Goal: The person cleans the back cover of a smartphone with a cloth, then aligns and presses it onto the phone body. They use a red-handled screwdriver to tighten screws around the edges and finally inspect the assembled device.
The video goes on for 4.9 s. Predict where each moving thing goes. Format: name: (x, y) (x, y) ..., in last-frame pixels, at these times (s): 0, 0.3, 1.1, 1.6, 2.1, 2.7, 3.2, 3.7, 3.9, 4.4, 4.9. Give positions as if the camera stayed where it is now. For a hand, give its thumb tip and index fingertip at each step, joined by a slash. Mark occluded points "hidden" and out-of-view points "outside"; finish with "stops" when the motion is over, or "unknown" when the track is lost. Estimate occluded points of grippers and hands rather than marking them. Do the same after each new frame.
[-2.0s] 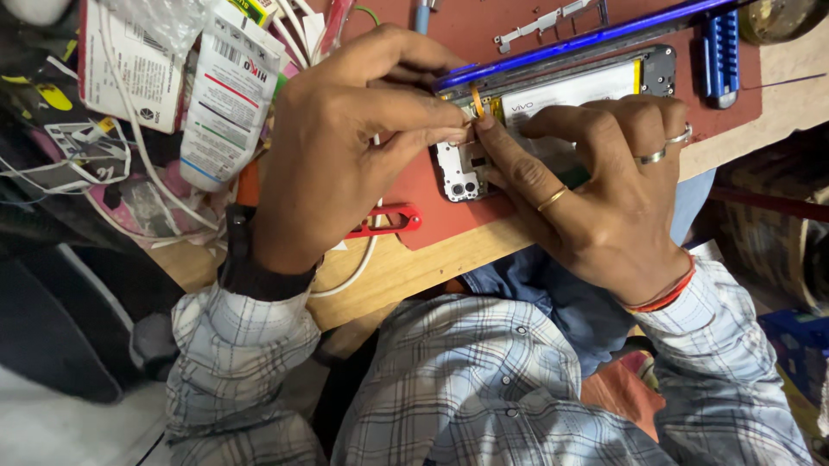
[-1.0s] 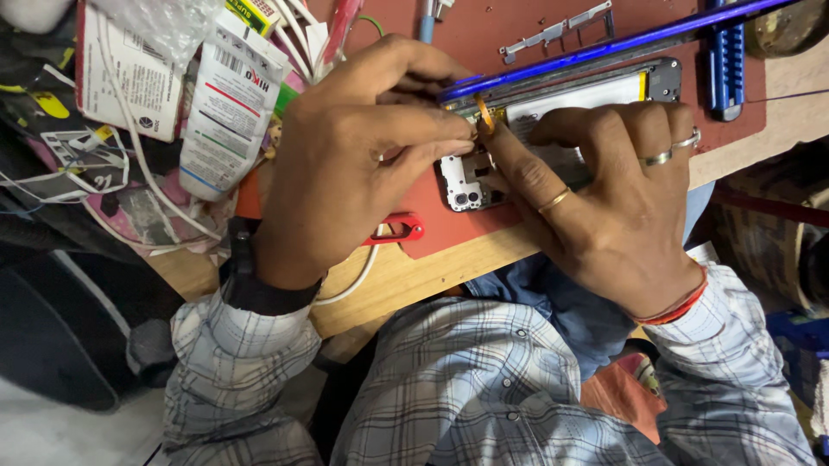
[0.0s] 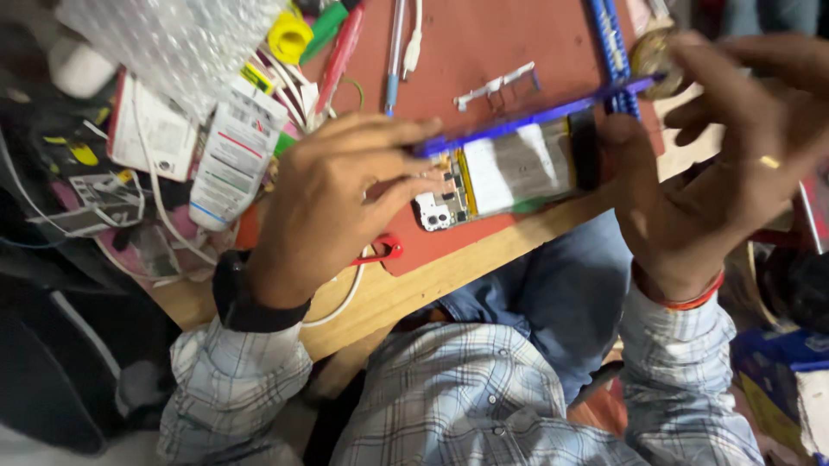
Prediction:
blue phone back cover: (538, 119) (511, 139) (528, 144) stops
small silver metal bracket: (495, 85) (495, 85) (488, 89) (490, 143) (492, 190) (469, 201) (469, 201) (467, 201) (468, 203) (468, 204) hidden
left hand: (437, 184)/(422, 158) (433, 187)/(398, 166) (406, 172)/(419, 148) (409, 168)/(422, 144) (412, 170)/(419, 147) (413, 170)/(418, 150) (415, 173)/(418, 150) (413, 172)/(417, 150) (416, 170)/(414, 156) (416, 171)/(413, 155) (413, 172)/(421, 147)
right hand: (623, 133)/(644, 85) (624, 138)/(615, 109) (542, 65)/(536, 39) (680, 91)/(700, 56) (520, 230)/(563, 222) (487, 220)/(493, 204) (487, 219)/(487, 205) (485, 219)/(487, 207) (484, 219)/(485, 202) (491, 221)/(474, 182) (654, 186)/(653, 174)

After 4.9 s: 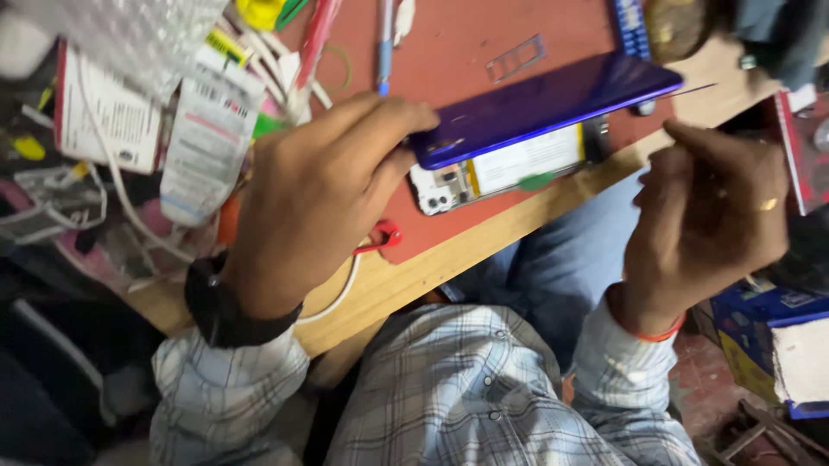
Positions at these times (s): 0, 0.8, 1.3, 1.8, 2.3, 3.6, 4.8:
red-handled screwdriver: hidden outside outside outside outside outside (743, 214)
right hand: (669, 152)/(669, 140) outside outside (583, 7)/outside (598, 3)/outside (550, 19)/outside (607, 175)/(618, 149)

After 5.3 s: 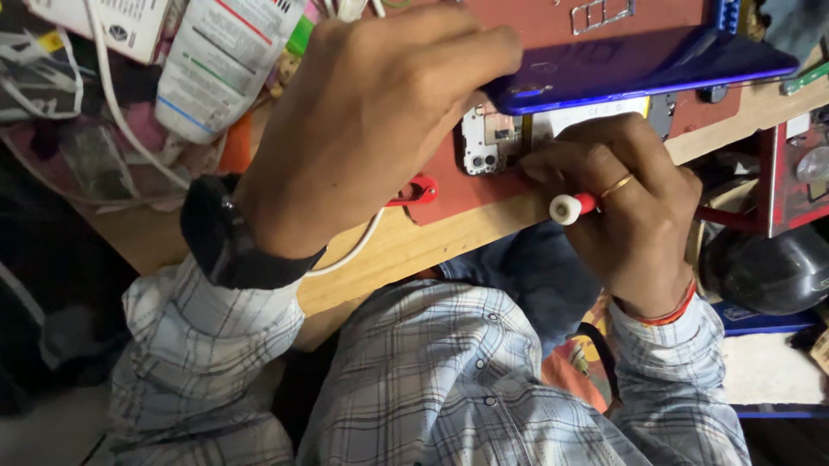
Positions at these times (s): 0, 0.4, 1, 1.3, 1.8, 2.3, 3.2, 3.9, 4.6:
blue phone back cover: (637, 70) (629, 76) (633, 81) (639, 75) (632, 73) (626, 71) (622, 74) (621, 79) (612, 94)
red-handled screwdriver: (579, 205) (577, 211) (705, 215) (763, 252) (662, 207) (641, 197) (644, 191) (634, 195) (636, 177)
left hand: (468, 78)/(489, 64) (464, 82)/(479, 74) (465, 80)/(480, 78) (467, 86)/(487, 74) (469, 96)/(491, 63) (462, 81)/(483, 66) (464, 77)/(486, 63) (451, 93)/(485, 70) (449, 93)/(490, 75)
right hand: (542, 169)/(545, 153) (535, 175)/(535, 150) (627, 155)/(637, 156) (783, 251)/(742, 219) (600, 183)/(755, 208) (580, 173)/(750, 194) (579, 166)/(743, 187) (581, 179)/(745, 186) (576, 169)/(726, 166)

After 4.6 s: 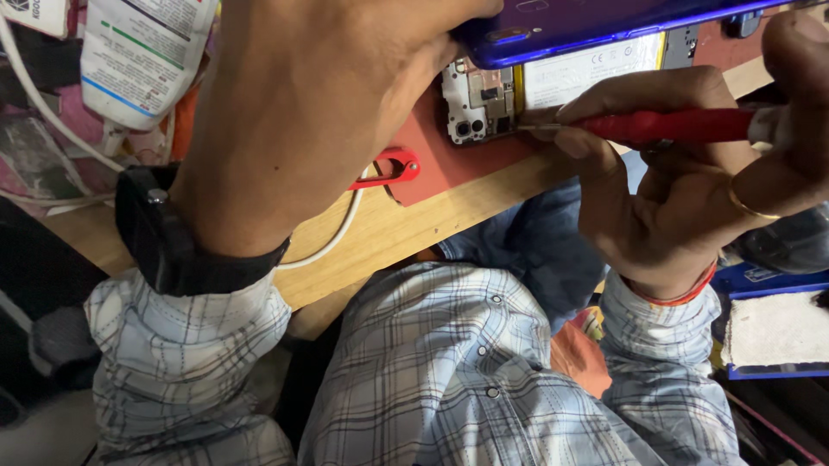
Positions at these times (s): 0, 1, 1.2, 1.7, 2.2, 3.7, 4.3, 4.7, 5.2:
blue phone back cover: (622, 19) (597, 35) (592, 37) outside outside (668, 6) (663, 1) outside outside
red-handled screwdriver: (654, 127) (623, 141) (617, 148) (617, 166) (613, 169) (627, 169) outside outside hidden
right hand: (581, 125)/(775, 99) (702, 191)/(651, 127) (671, 170)/(642, 126) (596, 198)/(673, 190) (603, 196)/(724, 193) (629, 172)/outside outside outside outside

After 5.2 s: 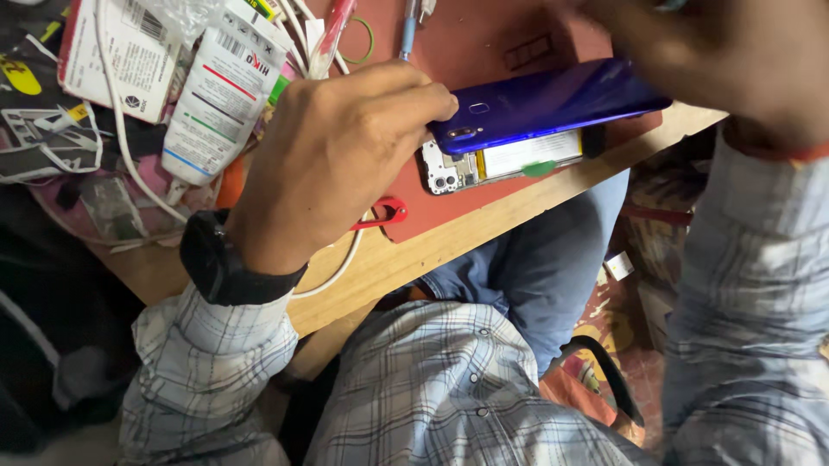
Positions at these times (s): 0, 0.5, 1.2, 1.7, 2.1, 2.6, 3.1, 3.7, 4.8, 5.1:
blue phone back cover: (549, 105) (550, 105) (559, 111) (545, 116) (538, 117) (536, 118) (532, 118) (524, 118) (509, 116) (510, 114)
left hand: (429, 119)/(442, 106) (430, 121)/(444, 104) (433, 122)/(462, 94) (436, 125)/(468, 92) (430, 125)/(465, 92) (432, 125)/(466, 95) (429, 124)/(459, 95) (422, 130)/(455, 99) (410, 131)/(441, 98) (411, 130)/(442, 97)
right hand: (622, 16)/(614, 9) outside (687, 223)/(688, 170) (670, 193)/(685, 173) (663, 183)/(674, 174) (649, 179)/(669, 180) (645, 176)/(664, 174) (650, 188)/(659, 175) (648, 184)/(656, 166) (657, 179)/(653, 169)

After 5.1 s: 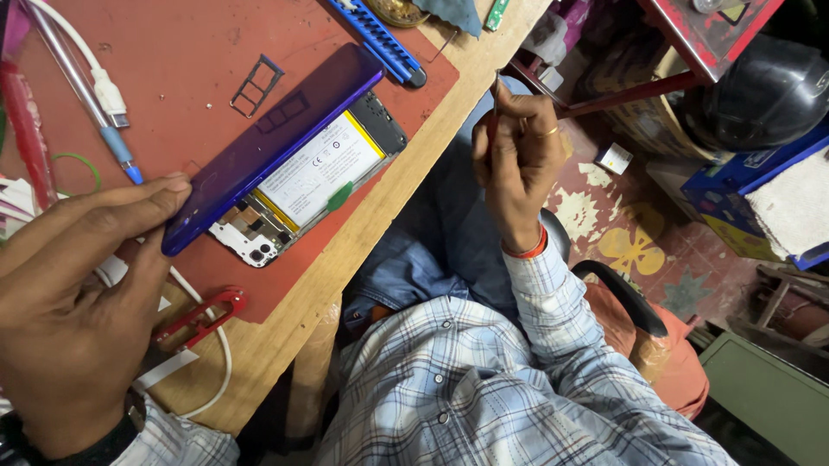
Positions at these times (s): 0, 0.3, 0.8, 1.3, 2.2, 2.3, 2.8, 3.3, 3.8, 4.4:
blue phone back cover: (273, 148) (277, 148) (276, 148) (279, 148) (286, 145) (279, 145) (251, 149) (242, 149) (234, 151) (231, 154)
red-handled screwdriver: (494, 123) hidden hidden hidden (595, 125) (633, 99) outside outside (247, 7) (248, 19)
left hand: (164, 226)/(164, 183) (163, 225)/(165, 185) (166, 224)/(165, 185) (169, 221)/(166, 183) (160, 219)/(167, 191) (159, 214)/(161, 188) (157, 217)/(146, 196) (152, 213)/(142, 196) (146, 219)/(132, 201) (143, 220)/(133, 201)
right hand: (503, 112)/(496, 103) (492, 110)/(495, 101) (499, 109)/(486, 92) (500, 104)/(501, 92) (587, 137)/(601, 66) (614, 125)/(639, 23) (340, 14)/outside unknown

